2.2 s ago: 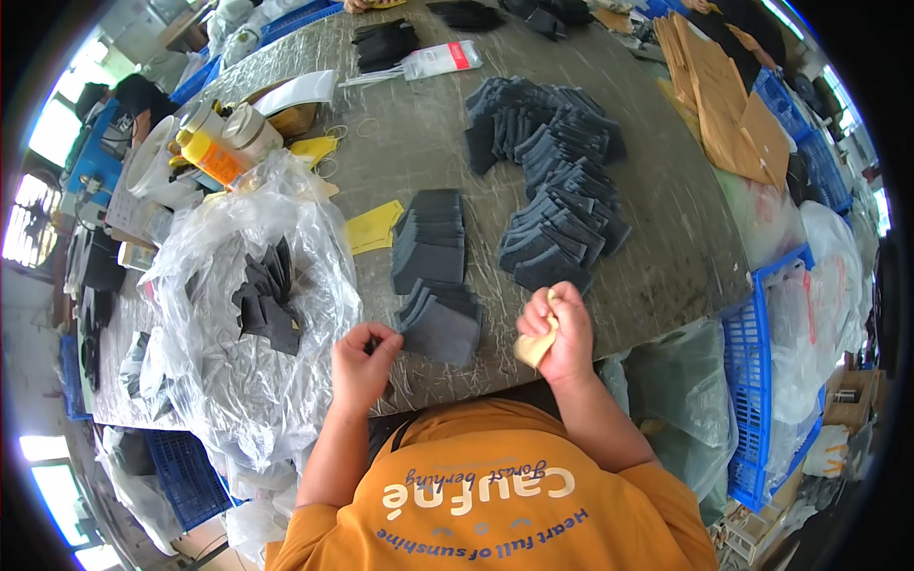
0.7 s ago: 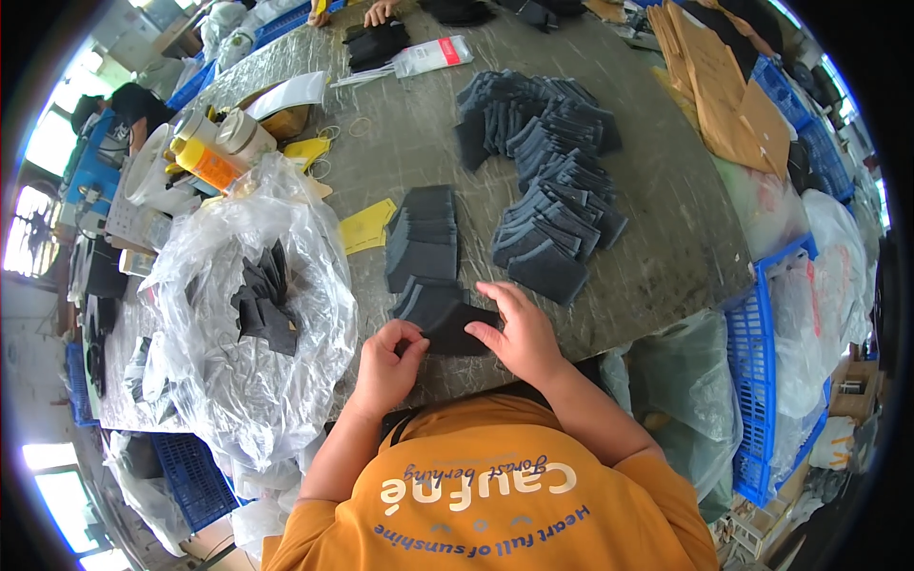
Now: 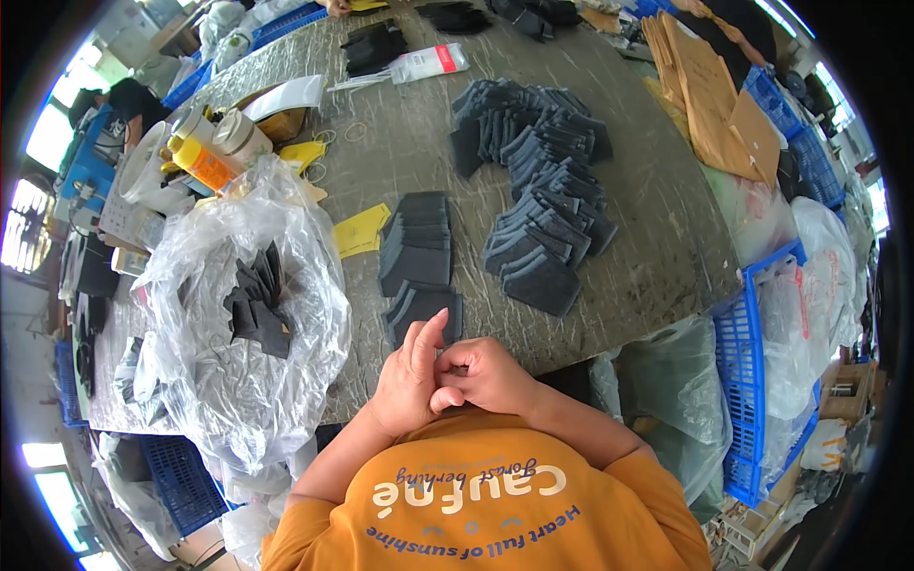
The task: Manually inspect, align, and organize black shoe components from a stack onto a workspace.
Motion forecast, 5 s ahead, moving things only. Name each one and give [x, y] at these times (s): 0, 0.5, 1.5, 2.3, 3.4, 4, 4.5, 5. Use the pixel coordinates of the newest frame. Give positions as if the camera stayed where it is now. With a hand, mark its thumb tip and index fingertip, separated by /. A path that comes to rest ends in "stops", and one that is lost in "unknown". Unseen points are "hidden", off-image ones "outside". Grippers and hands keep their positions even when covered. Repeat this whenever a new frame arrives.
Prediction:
black fabric shoe piece: hidden [452, 378] [425, 319] [451, 320] [535, 281] stops
black fabric shoe piece: hidden hidden hidden hidden [463, 399] [430, 321] [429, 322] [448, 325]
bunch of yellow backing papers: hidden [488, 394] [497, 327] [496, 307] [483, 411] [521, 355] [503, 337] [485, 319]
left hand: [471, 404]/[439, 310] [431, 360]/[435, 320] [392, 327]/[389, 331] [414, 338]/[411, 337] [441, 381]/[448, 368] [399, 336]/[396, 339] [399, 335]/[395, 342] [411, 345]/[411, 341]
right hand: [435, 387]/[433, 381] [461, 356]/[451, 354] [481, 334]/[483, 322] [468, 323]/[473, 304] [459, 369]/[441, 373] [517, 320]/[531, 307] [465, 359]/[454, 341] [469, 325]/[471, 306]

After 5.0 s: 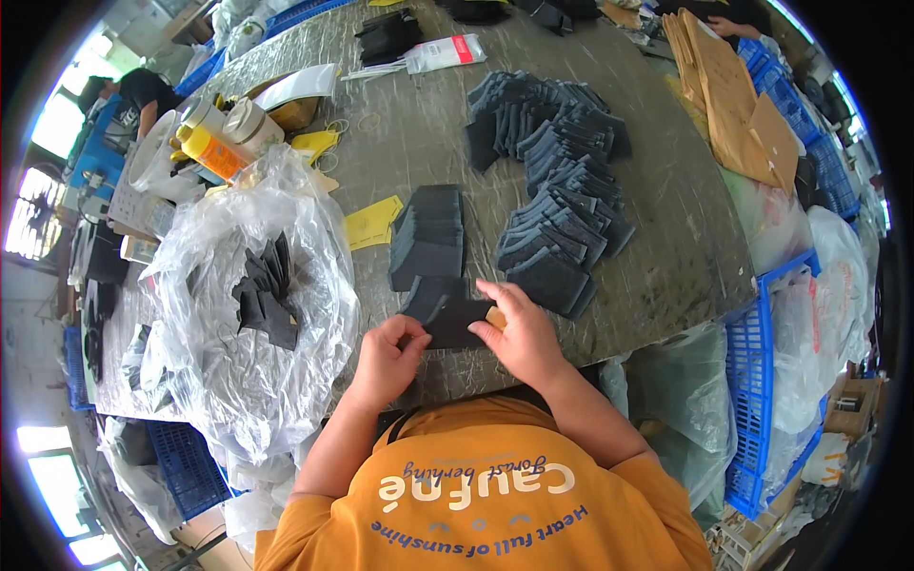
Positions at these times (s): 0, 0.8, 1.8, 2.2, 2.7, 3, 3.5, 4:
black fabric shoe piece: [457, 323] [532, 291] stops
black fabric shoe piece: hidden [434, 406] [476, 378] [399, 319] [405, 315] [425, 328] stops
bunch of yellow backing papers: [496, 317] [466, 353] [497, 367] [671, 384] hidden hidden hidden hidden
left hand: [419, 340]/[420, 337] [431, 332]/[437, 296] [449, 378]/[448, 373] [364, 342]/[355, 331] [366, 332]/[367, 331] [384, 338]/[385, 340] unknown
right hand: [479, 323]/[482, 303] [438, 371]/[437, 368] [490, 338]/[475, 339] [690, 357]/[700, 351] [456, 381]/[447, 350] [464, 381]/[460, 359] stops

